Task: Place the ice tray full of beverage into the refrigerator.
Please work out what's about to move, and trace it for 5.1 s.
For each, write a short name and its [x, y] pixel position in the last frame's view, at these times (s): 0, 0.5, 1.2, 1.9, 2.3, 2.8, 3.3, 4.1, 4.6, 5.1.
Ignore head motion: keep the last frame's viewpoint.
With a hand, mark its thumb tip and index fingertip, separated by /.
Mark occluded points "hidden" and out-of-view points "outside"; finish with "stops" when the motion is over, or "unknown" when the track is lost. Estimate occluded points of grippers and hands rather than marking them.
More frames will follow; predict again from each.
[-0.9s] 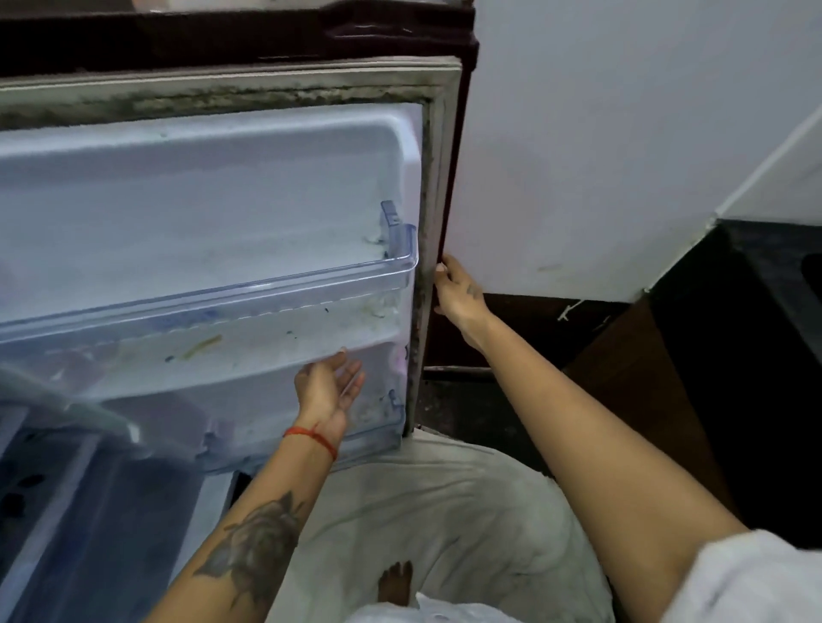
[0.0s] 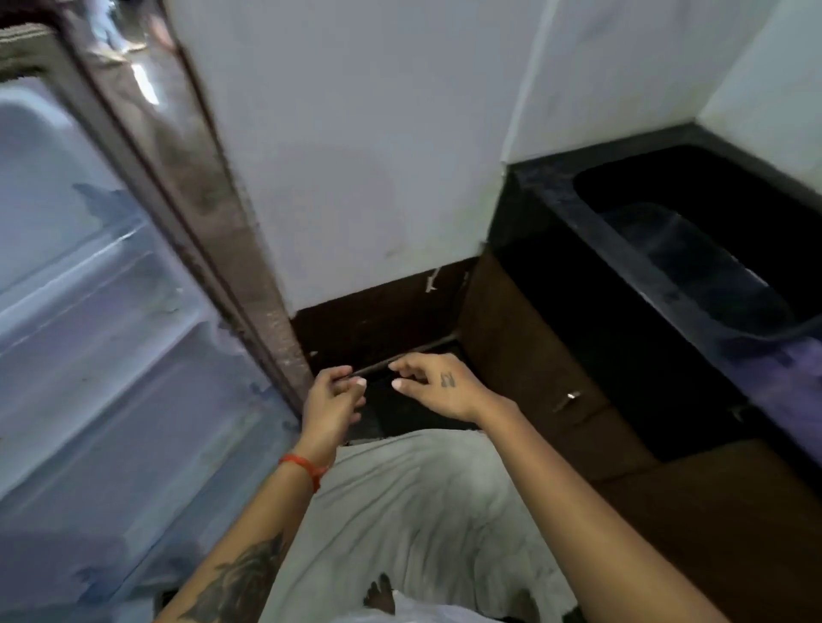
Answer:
white ice tray with orange drink: hidden outside outside outside [725, 290] [465, 285] [312, 385] outside outside hidden
left hand: [363, 378]/[353, 368] [769, 439]/[780, 405] outside [785, 327]/[775, 323] [595, 292]/[601, 286] [381, 345]/[380, 332] [279, 507]/[265, 495] outside outside unknown
right hand: [392, 382]/[388, 364] outside outside outside [795, 344]/[808, 323] [536, 289]/[529, 269] [374, 329]/[355, 315] [134, 600]/[96, 610] outside outside

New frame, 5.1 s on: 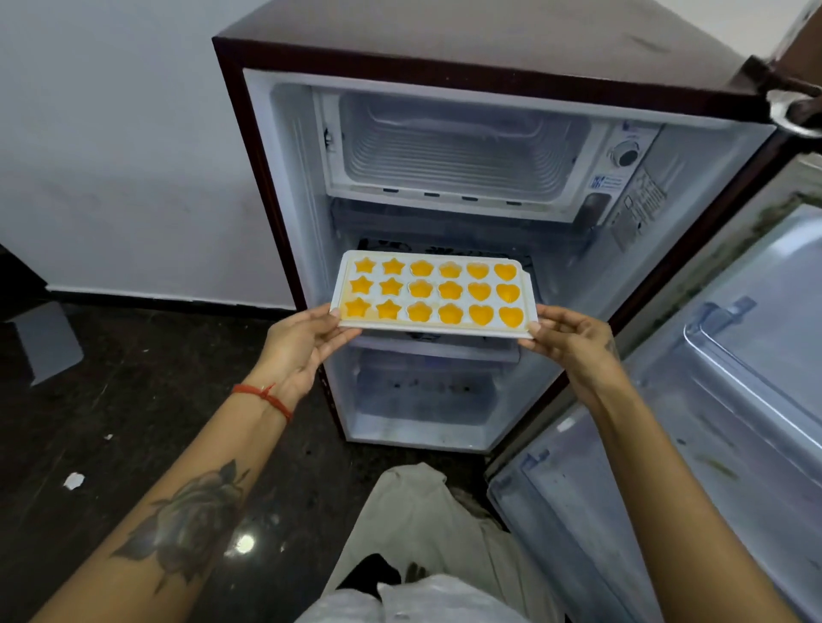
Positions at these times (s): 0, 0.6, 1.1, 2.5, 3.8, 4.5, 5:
white ice tray with orange drink: [434, 293] [445, 174] [445, 161] [447, 166] [447, 166] [447, 166] hidden
maroon refrigerator door: [700, 411] [700, 411] [700, 411] [700, 411] [757, 544] [513, 492] [459, 369]
left hand: [338, 318]/[342, 311] [365, 189]/[367, 189] [372, 168]/[374, 172] [743, 447]/[678, 390] outside/[737, 609] outside [242, 491]/[230, 419]
right hand: [526, 327]/[529, 310] [526, 206]/[527, 195] [513, 186]/[510, 179] outside outside outside [270, 525]/[341, 463]

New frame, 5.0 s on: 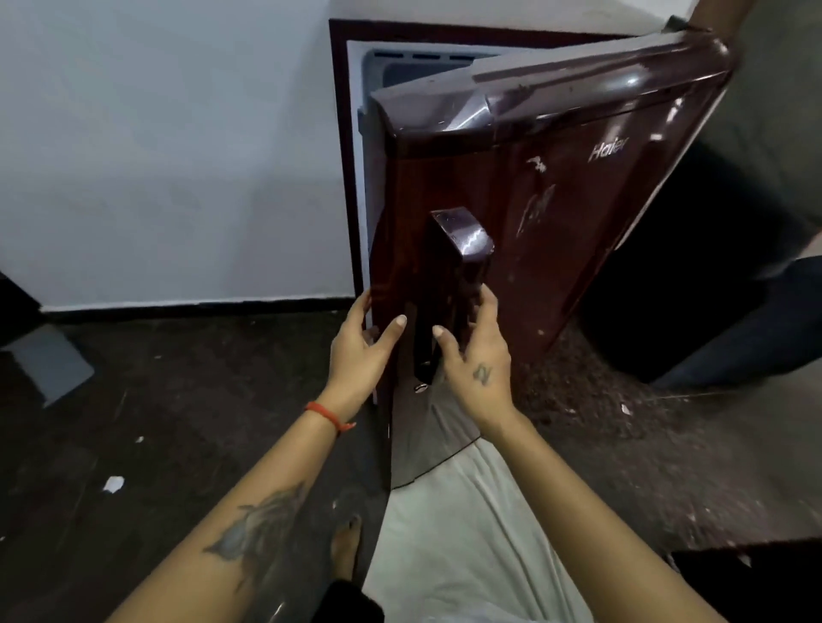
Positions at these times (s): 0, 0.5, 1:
maroon refrigerator door: [520, 238] [474, 183] [450, 192]
left hand: [404, 316]/[376, 283] [362, 236]/[348, 216] [358, 246]/[343, 233]
right hand: [435, 324]/[473, 280] [367, 232]/[396, 205] [367, 258]/[395, 235]

